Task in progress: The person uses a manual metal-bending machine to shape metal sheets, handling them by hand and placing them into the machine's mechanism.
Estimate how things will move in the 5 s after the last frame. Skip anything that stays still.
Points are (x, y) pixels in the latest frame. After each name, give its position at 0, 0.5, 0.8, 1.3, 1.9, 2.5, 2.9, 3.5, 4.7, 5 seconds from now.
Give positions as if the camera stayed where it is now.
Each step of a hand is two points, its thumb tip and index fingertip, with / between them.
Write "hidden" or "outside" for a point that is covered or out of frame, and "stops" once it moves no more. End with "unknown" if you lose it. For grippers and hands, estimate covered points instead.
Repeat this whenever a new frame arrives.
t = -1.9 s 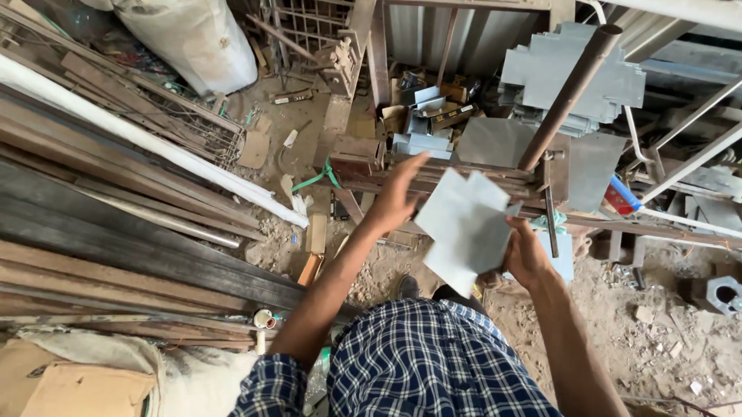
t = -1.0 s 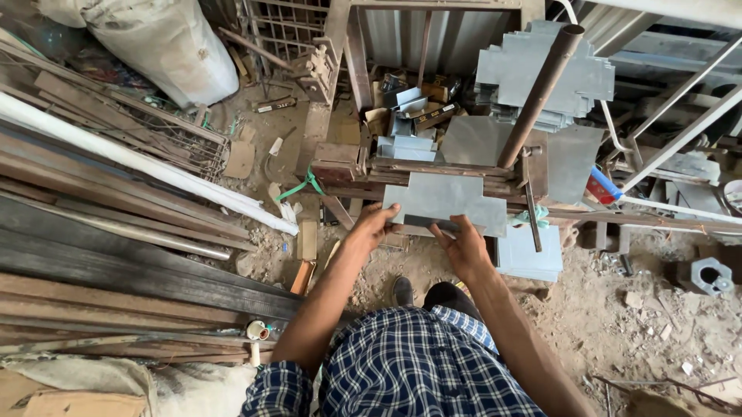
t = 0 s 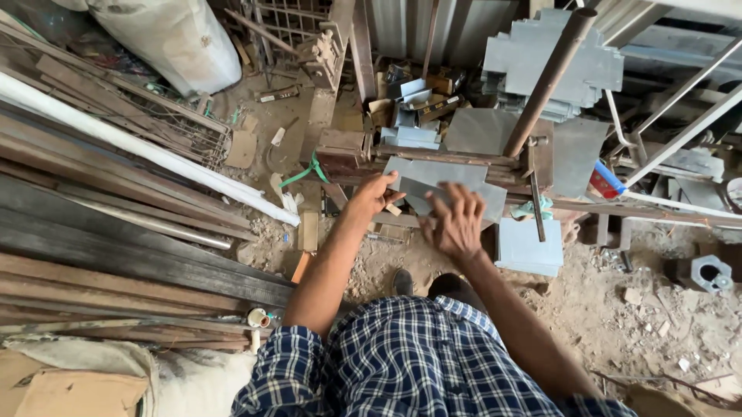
right hand: (422, 214)/(432, 190) (410, 217)/(417, 187) (457, 216)/(441, 180) (451, 215)/(439, 186) (454, 222)/(440, 189) (453, 218)/(441, 185) (455, 218)/(441, 184) (454, 218)/(440, 185) (451, 223)/(435, 190) (450, 215)/(435, 185)

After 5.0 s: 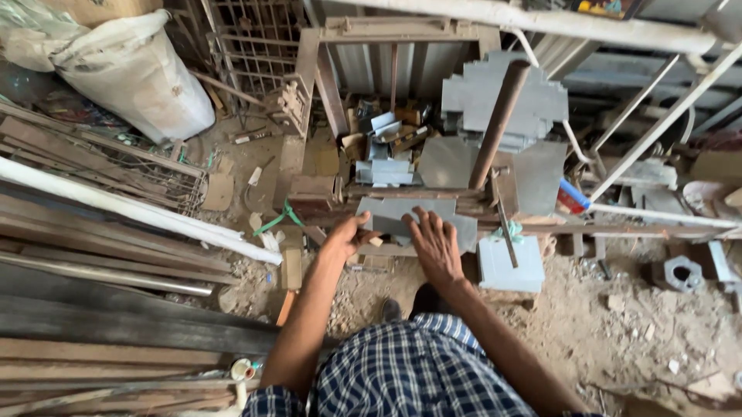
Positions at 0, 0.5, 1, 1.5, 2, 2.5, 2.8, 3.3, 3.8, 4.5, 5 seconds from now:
notched metal sheet: (415, 220) (417, 215) (429, 206) (406, 204) (408, 210) stops
rusty pipe lever of the bending machine: (499, 125) (499, 125) (499, 125) (499, 125) (499, 125) (499, 125) (499, 125) (499, 125) (491, 120) (506, 170) (497, 173)
left hand: (368, 212)/(371, 218) (369, 209)/(372, 213) (377, 205)/(380, 209) (362, 205)/(365, 208) (354, 204)/(354, 204) (369, 212)/(367, 207) (370, 213)/(364, 208) (368, 209)/(361, 210) (405, 216)/(408, 218) (406, 230)/(406, 229) (404, 227)/(405, 226)
right hand: (427, 243)/(408, 216) (417, 235)/(417, 203) (425, 234)/(415, 203) (492, 215)/(509, 207) (471, 204)/(464, 210) (466, 211)/(461, 213) (467, 214)/(463, 215) (468, 214)/(469, 219) (526, 59)/(538, 42) (528, 139)/(522, 138) (524, 141)/(518, 146)

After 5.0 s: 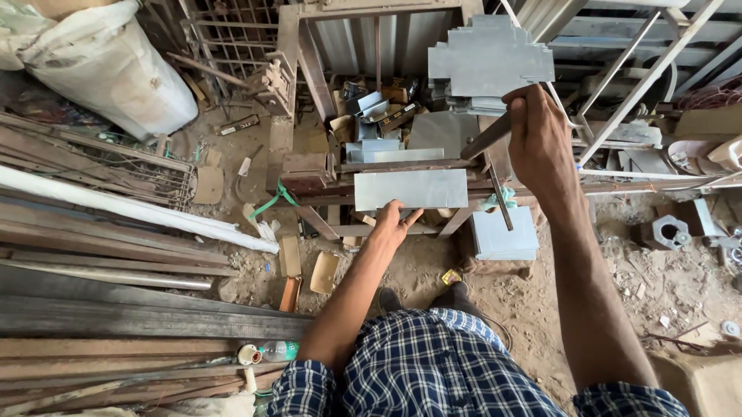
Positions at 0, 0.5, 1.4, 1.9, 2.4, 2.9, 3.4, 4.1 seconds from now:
notched metal sheet: (410, 188) (409, 189) (410, 186) (387, 156) (387, 147) (402, 169) (397, 111) (381, 110)
rusty pipe lever of the bending machine: (493, 132) (491, 146) (501, 208) (520, 144) (506, 81) stops
left hand: (403, 203)/(403, 202) (402, 205)/(403, 205) (411, 183)/(414, 188) (458, 190)/(454, 138) (455, 162)/(443, 123) (441, 189)/(438, 151) (378, 118)/(412, 78) (417, 197)/(405, 150)
right hand: (518, 97)/(512, 103) (466, 150)/(498, 157) (490, 271)/(489, 245) (582, 136)/(525, 130) (467, 162)/(493, 140) (464, 195)/(475, 193) (509, 221)/(497, 217) (483, 109)/(490, 79)

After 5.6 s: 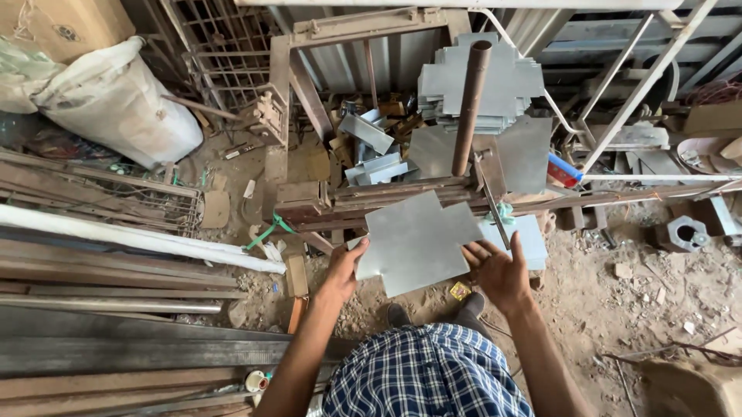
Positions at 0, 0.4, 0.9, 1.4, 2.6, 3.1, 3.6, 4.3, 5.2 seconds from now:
notched metal sheet: (415, 241) (409, 235) (411, 227) (398, 218) (402, 221) (403, 219) (403, 220) (403, 220) (371, 205)
rusty pipe lever of the bending machine: (471, 109) (471, 109) (471, 109) (471, 109) (471, 109) (471, 109) (471, 109) (468, 151) (453, 175)
left hand: (367, 242)/(373, 241) (364, 230)/(363, 232) (363, 215)/(365, 217) (353, 208)/(353, 205) (356, 218)/(358, 218) (356, 216)/(357, 215) (351, 219)/(357, 228) (386, 244)/(388, 244) (363, 232)/(372, 230)
right hand: (512, 235)/(471, 238) (465, 231)/(459, 232) (470, 225)/(467, 226) (463, 216)/(459, 222) (456, 205)/(453, 216) (457, 205)/(452, 215) (474, 190)/(476, 205) (478, 98)/(466, 90) (443, 180)/(453, 177)

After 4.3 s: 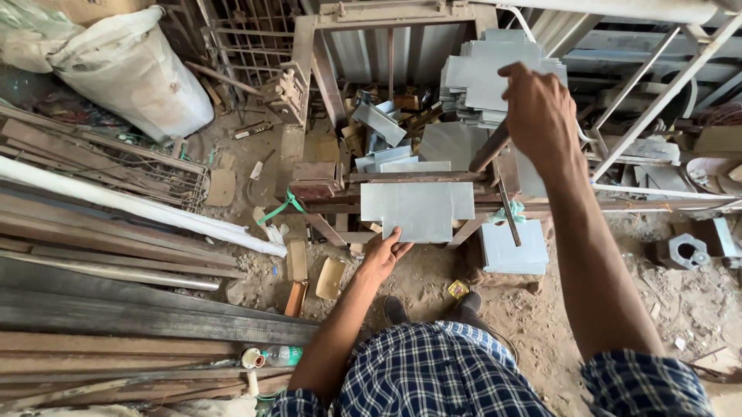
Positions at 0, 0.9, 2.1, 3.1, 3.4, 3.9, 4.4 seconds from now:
notched metal sheet: (417, 206) (385, 188) (419, 205) (423, 163) (419, 164) (422, 169) (416, 236)
rusty pipe lever of the bending machine: (496, 139) (474, 164) (507, 214) (514, 99) stops
left hand: (399, 228)/(401, 229) (376, 215)/(384, 214) (395, 233)/(399, 231) (423, 194)/(410, 176) (412, 187)/(404, 184) (402, 200)/(400, 202) (393, 242)/(399, 238)
right hand: (517, 84)/(504, 75) (467, 167)/(476, 165) (525, 230)/(505, 227) (468, 182)/(485, 174) (471, 183)/(481, 188) (468, 193)/(479, 205) (447, 283)/(451, 252)

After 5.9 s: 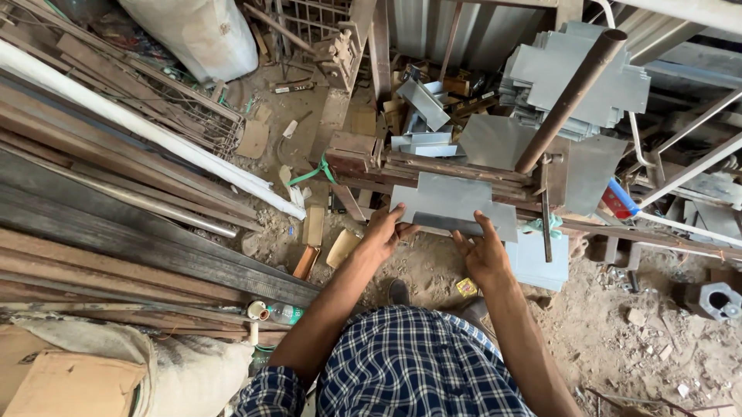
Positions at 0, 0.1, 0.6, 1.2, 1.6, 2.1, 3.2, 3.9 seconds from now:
rusty pipe lever of the bending machine: (570, 102) (570, 102) (570, 102) (570, 102) (570, 102) (570, 102) (570, 102) (579, 121)
left hand: (401, 205)/(407, 208) (400, 205)/(406, 207) (404, 201)/(409, 202) (402, 191)/(409, 197) (403, 188)/(410, 194) (404, 185)/(410, 187) (399, 184)/(404, 188) (450, 196)/(460, 202)
right hand: (478, 214)/(471, 216) (479, 214)/(472, 216) (477, 218)/(471, 220) (470, 212)/(465, 212) (512, 215)/(472, 207) (494, 219)/(454, 207) (520, 217)/(499, 219) (605, 35)/(605, 49)

